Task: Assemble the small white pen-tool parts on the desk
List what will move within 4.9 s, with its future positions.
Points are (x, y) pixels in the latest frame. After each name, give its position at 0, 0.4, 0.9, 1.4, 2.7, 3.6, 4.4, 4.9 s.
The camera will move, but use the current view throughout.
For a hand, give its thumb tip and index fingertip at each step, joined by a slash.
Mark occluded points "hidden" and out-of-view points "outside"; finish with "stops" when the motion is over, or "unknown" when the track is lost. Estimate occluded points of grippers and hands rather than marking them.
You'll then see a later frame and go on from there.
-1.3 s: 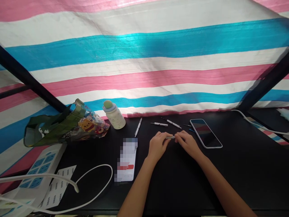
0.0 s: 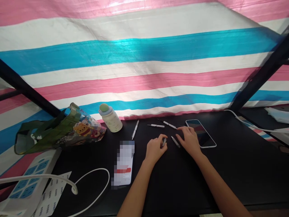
right hand: (178, 135)/(177, 130) (193, 132)/(201, 127) (192, 132)/(203, 128) (192, 132)/(203, 129) (192, 134)/(203, 128) (173, 141)/(172, 138) (168, 137)/(171, 138) (170, 138)/(169, 138)

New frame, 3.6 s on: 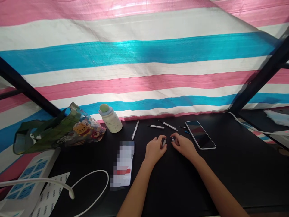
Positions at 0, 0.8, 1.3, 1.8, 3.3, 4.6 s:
right hand: (173, 143)/(172, 139) (168, 138)/(171, 139) (170, 140)/(169, 139) (169, 141)/(170, 140) (172, 137)/(173, 144) (172, 137)/(174, 145)

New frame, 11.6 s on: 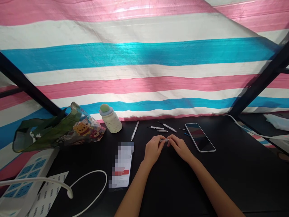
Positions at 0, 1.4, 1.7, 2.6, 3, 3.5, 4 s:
white and gray pen barrel: (164, 140) (166, 142) (166, 142) (166, 139) (167, 140) (168, 145) (164, 148)
left hand: (164, 141)/(165, 140) (165, 142)/(166, 141) (166, 144)/(167, 142) (163, 141)/(164, 140) (164, 142)/(166, 140) (170, 150)/(170, 143) (171, 152)/(169, 148)
right hand: (169, 139)/(168, 143) (169, 140)/(173, 147) (170, 139)/(170, 144) (170, 139)/(170, 142) (171, 138)/(174, 146) (171, 139)/(170, 142) (173, 139)/(171, 138)

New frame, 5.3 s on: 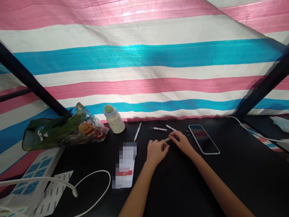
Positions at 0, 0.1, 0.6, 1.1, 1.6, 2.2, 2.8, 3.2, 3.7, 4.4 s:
left hand: (169, 146)/(167, 148) (168, 145)/(166, 148) (168, 144)/(169, 143) (166, 141)/(167, 142) (166, 141)/(167, 141) stops
right hand: (171, 137)/(170, 137) (172, 137)/(171, 138) (171, 138)/(172, 140) (170, 141)/(171, 141) (171, 141)/(172, 143) (170, 142)/(171, 144) (171, 143)/(172, 141) (171, 141)/(173, 144) (172, 139)/(174, 145) (173, 137)/(173, 145)

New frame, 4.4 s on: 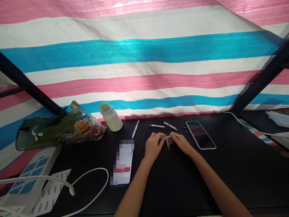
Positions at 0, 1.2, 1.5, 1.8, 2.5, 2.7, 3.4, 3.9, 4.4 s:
white and gray pen barrel: (168, 144) hidden hidden (169, 138) (166, 137) (166, 136) (166, 136) (165, 138) (165, 138)
white and gray pen barrel: (167, 137) (162, 140) (163, 141) (163, 139) (163, 145) stops
right hand: (170, 134)/(171, 142) (166, 142)/(167, 144) (168, 144)/(168, 142) (169, 137)/(168, 133) (169, 136)/(172, 141) (168, 137)/(168, 137) (168, 138)/(168, 137) stops

